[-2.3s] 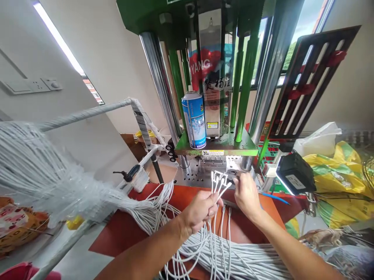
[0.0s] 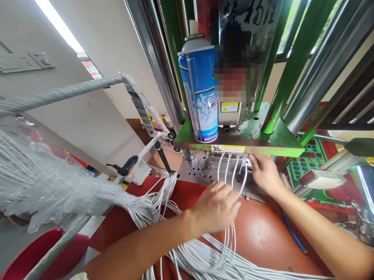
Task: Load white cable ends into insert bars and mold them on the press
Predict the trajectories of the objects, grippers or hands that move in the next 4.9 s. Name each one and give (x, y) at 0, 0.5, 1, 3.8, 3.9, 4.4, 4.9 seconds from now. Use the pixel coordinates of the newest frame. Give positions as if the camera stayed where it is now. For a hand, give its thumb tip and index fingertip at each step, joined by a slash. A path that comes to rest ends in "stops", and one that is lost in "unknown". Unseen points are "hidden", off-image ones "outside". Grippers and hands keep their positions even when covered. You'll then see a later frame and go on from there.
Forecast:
bunch of four white cables: (232, 175) (232, 175) (233, 177) hidden hidden hidden (226, 180)
left hand: (239, 204)/(234, 205) (232, 173)/(235, 170) (227, 170)/(229, 157) unknown

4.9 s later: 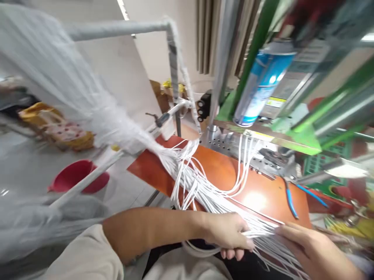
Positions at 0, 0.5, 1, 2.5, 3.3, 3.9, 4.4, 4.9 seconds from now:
metal insert bar: (259, 178) (259, 178) (251, 174) (262, 183) (262, 185) (264, 185) (264, 184) (267, 188)
bunch of four white cables: (257, 231) (266, 207) (237, 181) (239, 192) stops
left hand: (261, 250)/(253, 254) (311, 208)/(294, 216) (274, 178)/(263, 184) (280, 189)/(263, 194) (275, 185)/(263, 194) (270, 181)/(260, 186) (269, 180)/(259, 186) (263, 177)/(259, 185)
right hand: (279, 239)/(281, 249) (300, 181)/(283, 180) (269, 180)/(264, 183) (281, 199)/(277, 191) (276, 202)/(272, 195) (278, 200)/(274, 191) (278, 201)/(273, 194) (276, 205)/(272, 194)

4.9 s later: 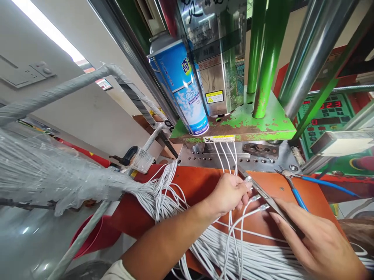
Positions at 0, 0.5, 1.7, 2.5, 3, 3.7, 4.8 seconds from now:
metal insert bar: (264, 195) (261, 190) (260, 194) (256, 199) (256, 203) stops
metal insert bar: hidden hidden hidden hidden hidden (263, 155) (245, 175)
bunch of four white cables: (227, 157) (227, 157) (227, 157) (227, 157) (220, 149) (242, 217) hidden
bunch of four white cables: (244, 207) (245, 210) (240, 210) (244, 216) stops
left hand: (253, 183)/(251, 195) (237, 187)/(240, 194) (256, 205)/(249, 210) (233, 176)/(227, 180) (225, 137)/(228, 142) (233, 217)/(240, 233) (236, 210)/(232, 214)
right hand: (278, 222)/(269, 205) (281, 215)/(274, 200) (277, 217)/(266, 207) (271, 210)/(264, 192) unknown

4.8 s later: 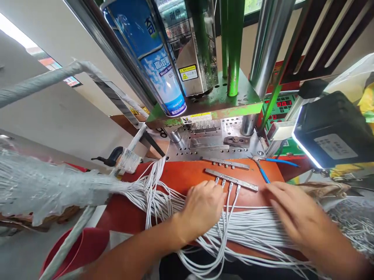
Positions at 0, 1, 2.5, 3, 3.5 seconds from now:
metal insert bar: (231, 180) (228, 178) (228, 167) hidden hidden
bunch of four white cables: (227, 198) (220, 202) (232, 192) (213, 148) (216, 149)
left hand: (217, 189)/(215, 194) (226, 193)/(225, 197) (237, 227)/(227, 224) (212, 138)/(208, 146) (203, 138)/(207, 134)
right hand: (262, 198)/(254, 187) (243, 194)/(241, 197) (248, 176)/(241, 171) unknown

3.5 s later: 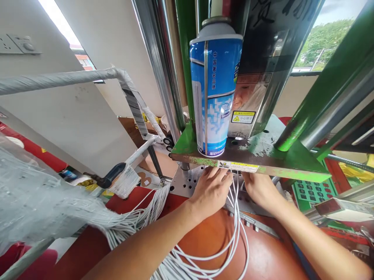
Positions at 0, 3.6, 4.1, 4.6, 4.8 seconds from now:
bunch of four white cables: (234, 193) (203, 189) stops

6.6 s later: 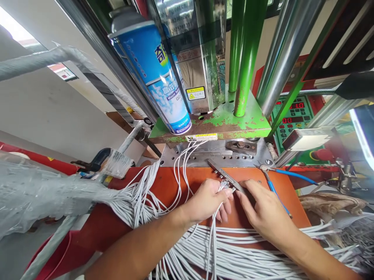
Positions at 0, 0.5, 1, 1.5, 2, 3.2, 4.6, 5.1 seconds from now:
metal insert bar: (229, 179) (225, 178) (228, 178) (227, 180) (228, 179) (223, 181) stops
bunch of four white cables: (185, 156) (185, 156) (185, 156) (185, 156) (185, 156) (185, 156) (201, 155) (202, 147)
left hand: (235, 188)/(232, 199) (229, 181)/(227, 194) (218, 176)/(217, 186) (221, 179)/(218, 188) (218, 172)/(216, 182) (219, 186)/(215, 191) (209, 148)/(215, 147) (211, 142)/(215, 146)
right hand: (239, 193)/(238, 193) (237, 196)/(236, 196) (241, 192)/(239, 190) (240, 196)/(238, 194) (243, 192)/(242, 191) (237, 197)/(233, 194) (239, 173)/(234, 165) unknown

